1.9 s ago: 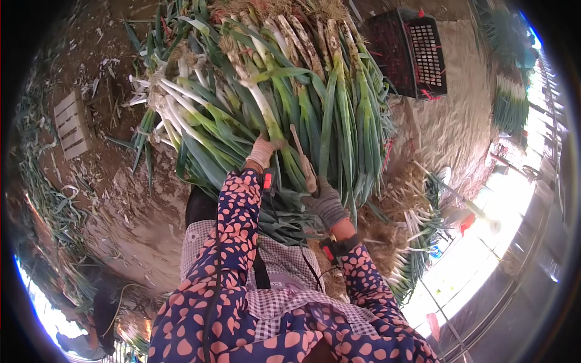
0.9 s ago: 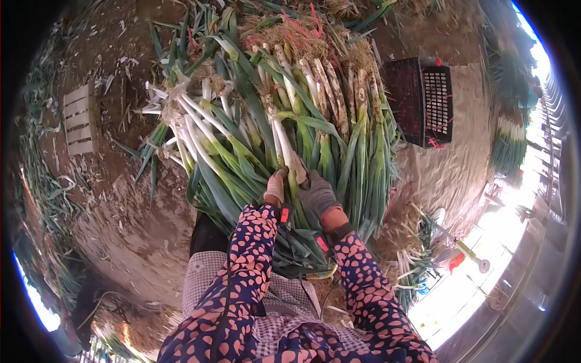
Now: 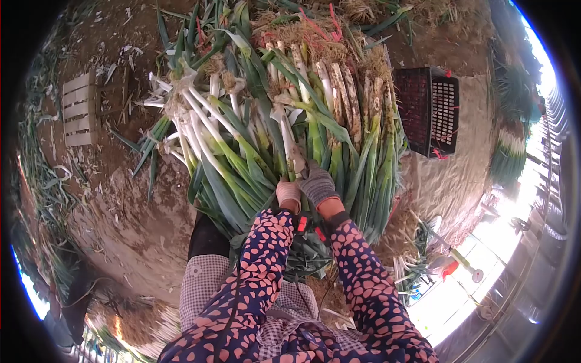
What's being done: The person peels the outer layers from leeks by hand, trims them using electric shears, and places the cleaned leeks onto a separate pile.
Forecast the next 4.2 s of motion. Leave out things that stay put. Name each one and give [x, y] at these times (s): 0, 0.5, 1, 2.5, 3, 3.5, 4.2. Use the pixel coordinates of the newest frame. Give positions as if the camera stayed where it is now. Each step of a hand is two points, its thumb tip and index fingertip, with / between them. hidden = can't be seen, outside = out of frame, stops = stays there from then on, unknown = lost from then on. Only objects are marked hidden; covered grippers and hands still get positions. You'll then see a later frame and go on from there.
knife with wooden handle: [297, 156] [296, 145] [288, 149] [333, 235] [360, 253] [327, 208] [331, 192]
thick leek with bent leaf: hidden hidden hidden [348, 145] [354, 165] [293, 158] [278, 142]
left hand: [299, 177]/[292, 176] [303, 183]/[295, 176] [297, 184]/[289, 182] [371, 162]/[373, 150] [355, 181]/[359, 170] [306, 177]/[287, 166] [295, 157]/[291, 143]
right hand: [299, 179]/[310, 167] [296, 168]/[309, 157] [290, 176]/[303, 164] [314, 265]/[325, 253] [341, 278]/[347, 270] [327, 239]/[335, 222] [329, 220]/[340, 205]

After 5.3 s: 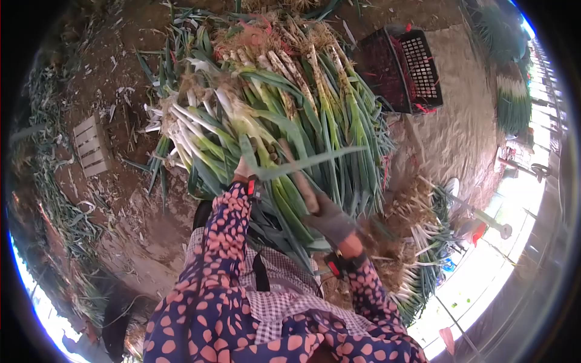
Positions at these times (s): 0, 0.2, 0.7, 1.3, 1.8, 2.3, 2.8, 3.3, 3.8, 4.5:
knife with wooden handle: [299, 177] [281, 182] [265, 158] [257, 141] [259, 162] [259, 155] [287, 183] [324, 204] [296, 194] [275, 159]
thick leek with bent leaf: [259, 145] [264, 159] [265, 168] [264, 160] [259, 166] [250, 170] [203, 149] [198, 148] stops
long leek: hidden hidden hidden hidden hidden hidden [258, 123] [284, 126] [267, 150] [269, 162]
left hand: [251, 139]/[267, 142] [267, 165]/[263, 148] [261, 163]/[253, 150] [266, 166]/[264, 159] [251, 163]/[255, 161] [238, 165]/[253, 172] [210, 146]/[202, 144] [304, 128]/[291, 124] [277, 156]/[274, 142] [276, 178]/[268, 169]
right hand: [304, 221]/[313, 204] [288, 215]/[298, 199] [271, 190]/[284, 177] [260, 164]/[273, 154] [261, 195]/[275, 184] [258, 189]/[272, 175] [285, 216]/[298, 206] [311, 231]/[322, 225] [295, 229]/[305, 211] [274, 189]/[287, 177]

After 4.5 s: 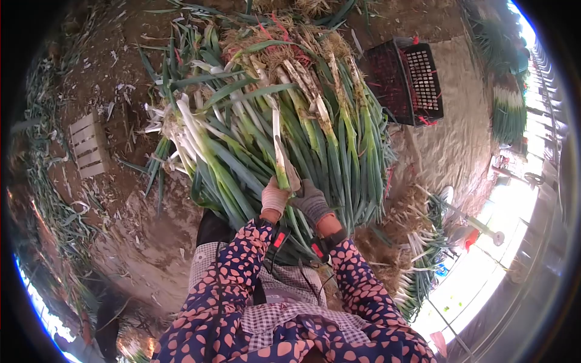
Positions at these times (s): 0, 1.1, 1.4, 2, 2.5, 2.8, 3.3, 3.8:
knife with wooden handle: [290, 171] [298, 212] [296, 209] [297, 154] [310, 147] [329, 195] [305, 164] [327, 194]
long leek: [281, 172] [279, 169] [281, 170] [274, 160] [235, 142] hidden hidden hidden
left hand: [288, 190]/[280, 179] [284, 191]/[279, 175] [285, 188]/[280, 173] [279, 175]/[283, 170] [253, 145]/[240, 140] [314, 139]/[298, 135] [255, 156]/[247, 143] [290, 132]/[282, 123]
right hand: [289, 201]/[301, 188] [299, 245]/[309, 231] [295, 240]/[306, 226] [286, 185]/[297, 174] [303, 174]/[315, 164] [316, 224]/[326, 215] [304, 197]/[313, 186] [315, 224]/[326, 213]

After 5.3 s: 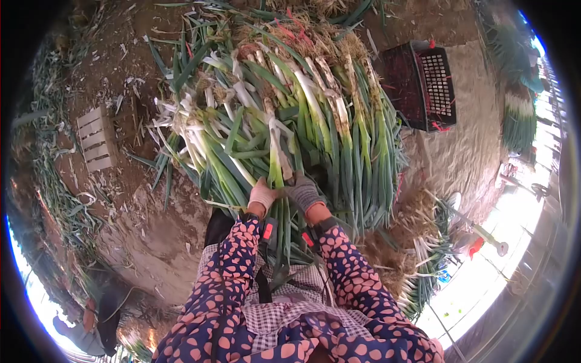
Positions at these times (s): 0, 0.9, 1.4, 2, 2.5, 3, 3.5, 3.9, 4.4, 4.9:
knife with wooden handle: [284, 162] [279, 139] [291, 167] [297, 164] [345, 221] [348, 232] [315, 211] [326, 195] [339, 221] [305, 183]
leek: [275, 168] [275, 166] [273, 160] [234, 188] [226, 171] stops
slender leek: hidden hidden [317, 119] [317, 119] [317, 123] [281, 144] [294, 155] [304, 141] [296, 170] [290, 175]
left hand: [281, 193]/[267, 180] [279, 191]/[265, 176] [282, 174]/[271, 159] [246, 192]/[244, 191] [332, 135]/[316, 129] [296, 158]/[300, 152] [293, 184]/[300, 170] [307, 154]/[308, 147] [313, 182]/[297, 165] [302, 193]/[293, 174]
right hand: [283, 189]/[295, 177] [278, 167]/[290, 156] [289, 197]/[300, 185] [292, 197]/[302, 185] [333, 251]/[343, 241] [338, 259]/[344, 250] [318, 243]/[324, 227] [326, 226]/[334, 213] [337, 249]/[346, 237] [307, 211]/[317, 197]

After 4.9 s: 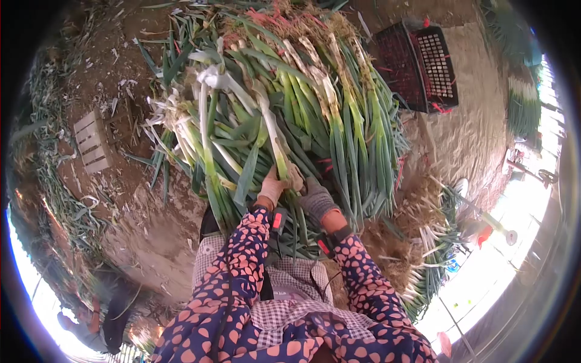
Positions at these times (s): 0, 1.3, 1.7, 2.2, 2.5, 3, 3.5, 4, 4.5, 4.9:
knife with wooden handle: [292, 171] [336, 221] [341, 215] [316, 188] [312, 189] [301, 185] [281, 135] [265, 125] [275, 138] [265, 116]
slender leek: [281, 163] [221, 137] stops
thick leek with dirty skin: [335, 120] [333, 121] [292, 145] [287, 151] [288, 155] [285, 158] [285, 152] [276, 148] [280, 158] [272, 158]
leek with withered leaf: hidden hidden [308, 124] [293, 121] stops
left hand: [292, 181]/[282, 162] [348, 130]/[325, 119] [312, 155]/[303, 141] [294, 161]/[285, 150] [291, 163]/[287, 147] [290, 161]/[285, 149] [287, 156]/[280, 149] [284, 159]/[278, 150] [279, 164]/[278, 155] [268, 162]/[273, 159]
right hand: [296, 199]/[307, 185] [324, 248]/[337, 234] [331, 246]/[342, 233] [320, 215]/[328, 201] [315, 219]/[324, 199] [306, 212]/[315, 195] [280, 162]/[293, 147] [271, 149]/[279, 133] [274, 168]/[287, 155] [268, 143]/[276, 132]

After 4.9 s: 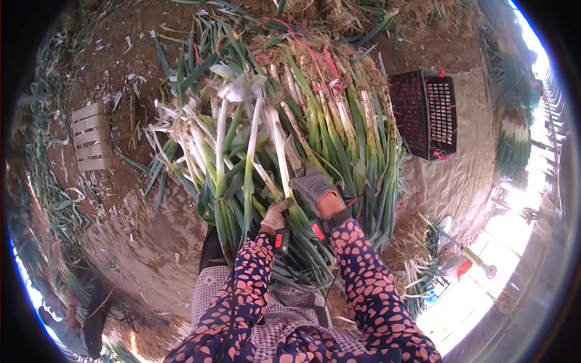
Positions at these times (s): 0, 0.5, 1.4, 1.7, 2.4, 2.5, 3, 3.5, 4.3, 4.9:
knife with wooden handle: [292, 154] [288, 166] [332, 226] [307, 233] [293, 204] [299, 225] [287, 188] [285, 182] [327, 245] [322, 253]
thick leek with dirty skin: [289, 194] [273, 197] [250, 182] stops
thin leek: hidden hidden [294, 179] [286, 194] [284, 195] [284, 199] [283, 196] [282, 192] [278, 203] [278, 203]
leek with withered leaf: [310, 156] [310, 156] [310, 156] [310, 156] [310, 156] [310, 156] [310, 156] [310, 156] [310, 156] [289, 195]
left hand: [290, 201]/[293, 198] [271, 196]/[278, 197] [301, 179]/[291, 173] [288, 200]/[284, 185] [291, 212]/[287, 196] [290, 212]/[286, 198] [293, 209]/[288, 194] [294, 210]/[288, 195] [318, 177]/[308, 173] [298, 207]/[294, 199]
right hand: [292, 183]/[300, 172] [292, 196]/[298, 185] [323, 260]/[330, 244] [312, 262]/[319, 246] [295, 229]/[304, 216] [300, 249]/[310, 236] [290, 212]/[299, 200] [288, 205]/[297, 194] [319, 273]/[329, 260] [324, 277]/[331, 264]

